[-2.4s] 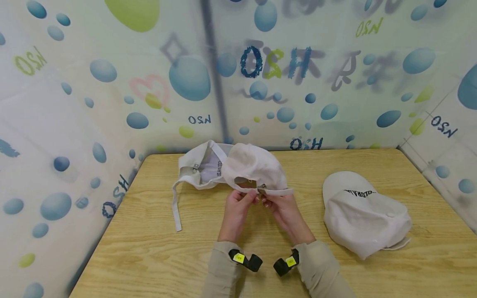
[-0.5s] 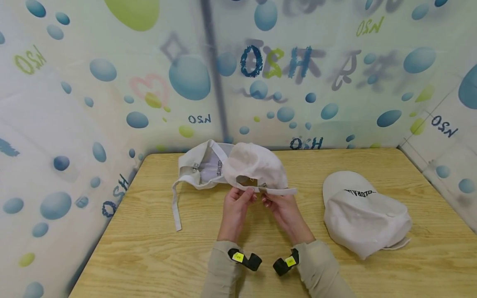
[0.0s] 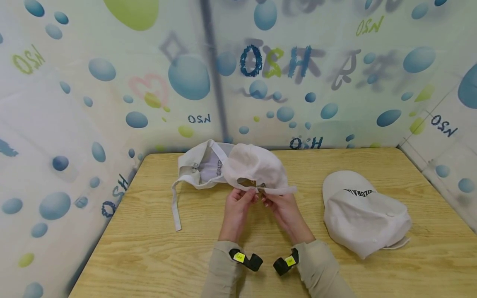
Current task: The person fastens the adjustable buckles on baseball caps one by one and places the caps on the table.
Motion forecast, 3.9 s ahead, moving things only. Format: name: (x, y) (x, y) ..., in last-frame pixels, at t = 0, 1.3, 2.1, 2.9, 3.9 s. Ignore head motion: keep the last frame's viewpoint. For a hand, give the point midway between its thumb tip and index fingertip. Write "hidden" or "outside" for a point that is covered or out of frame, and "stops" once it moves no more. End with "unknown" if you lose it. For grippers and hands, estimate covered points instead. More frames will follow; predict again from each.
pale pink baseball cap: (256, 166) (257, 167) (258, 168) (259, 171) (268, 185)
left hand: (249, 190) (252, 189) (254, 190) (234, 179) (242, 183)
right hand: (261, 189) (260, 188) (264, 187) (283, 173) (289, 178)

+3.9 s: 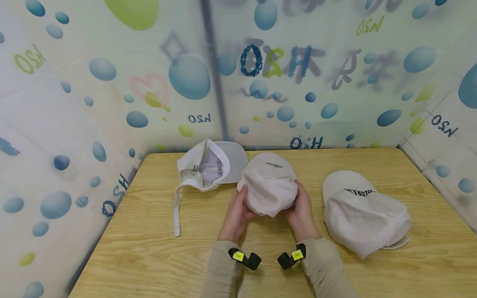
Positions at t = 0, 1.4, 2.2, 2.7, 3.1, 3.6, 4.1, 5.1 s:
pale pink baseball cap: (268, 185) (269, 191) (253, 194) (219, 200) (214, 202) (183, 210) (192, 204) (192, 204)
white baseball cap: (210, 165) (206, 163) (172, 161) (154, 150) (175, 138) (212, 137) (227, 143) (267, 186)
left hand: (242, 183) (201, 182) (174, 184) (157, 179) (174, 170) (202, 168) (207, 169) (235, 182)
right hand: (289, 177) (292, 187) (274, 191) (238, 198) (220, 200) (208, 201) (241, 200) (309, 202)

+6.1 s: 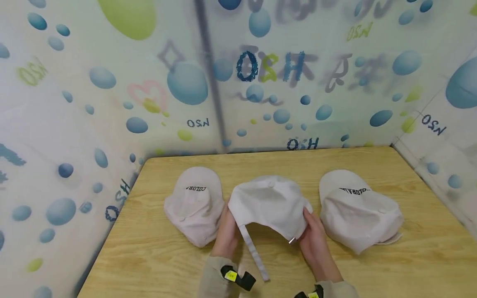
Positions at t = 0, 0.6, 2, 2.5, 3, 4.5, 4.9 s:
white baseball cap: (270, 205) (267, 205) (260, 203) (263, 195) (267, 200) (257, 193) (256, 192)
left hand: (233, 193) (229, 198) (223, 195) unknown
right hand: (298, 205) (294, 206) (280, 222) (283, 215) (295, 216) (277, 216) (276, 214)

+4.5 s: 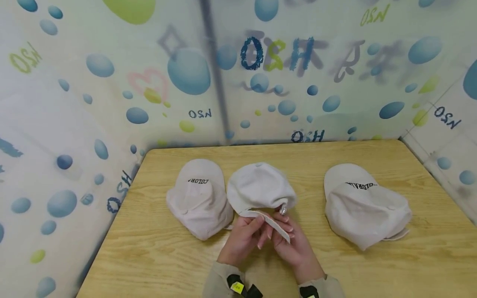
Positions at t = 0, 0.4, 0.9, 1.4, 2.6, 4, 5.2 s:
left hand: (261, 224) (264, 223) (263, 222) (260, 218) (245, 206) (259, 203) (266, 209)
right hand: (281, 213) (281, 210) (275, 212) (281, 211) (278, 207) (272, 209) (273, 209)

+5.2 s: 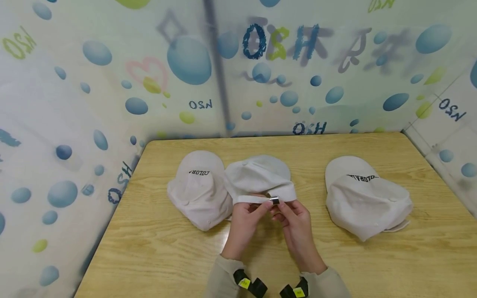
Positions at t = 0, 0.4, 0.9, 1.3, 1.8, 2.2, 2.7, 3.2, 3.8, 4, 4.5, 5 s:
white baseball cap: (259, 179) (259, 178) (262, 177) (261, 178) (264, 177) (266, 175) (266, 172) (264, 173) stops
right hand: (274, 201) (275, 201) (277, 200) (276, 200) (280, 198) (285, 198) (284, 199) (281, 200) stops

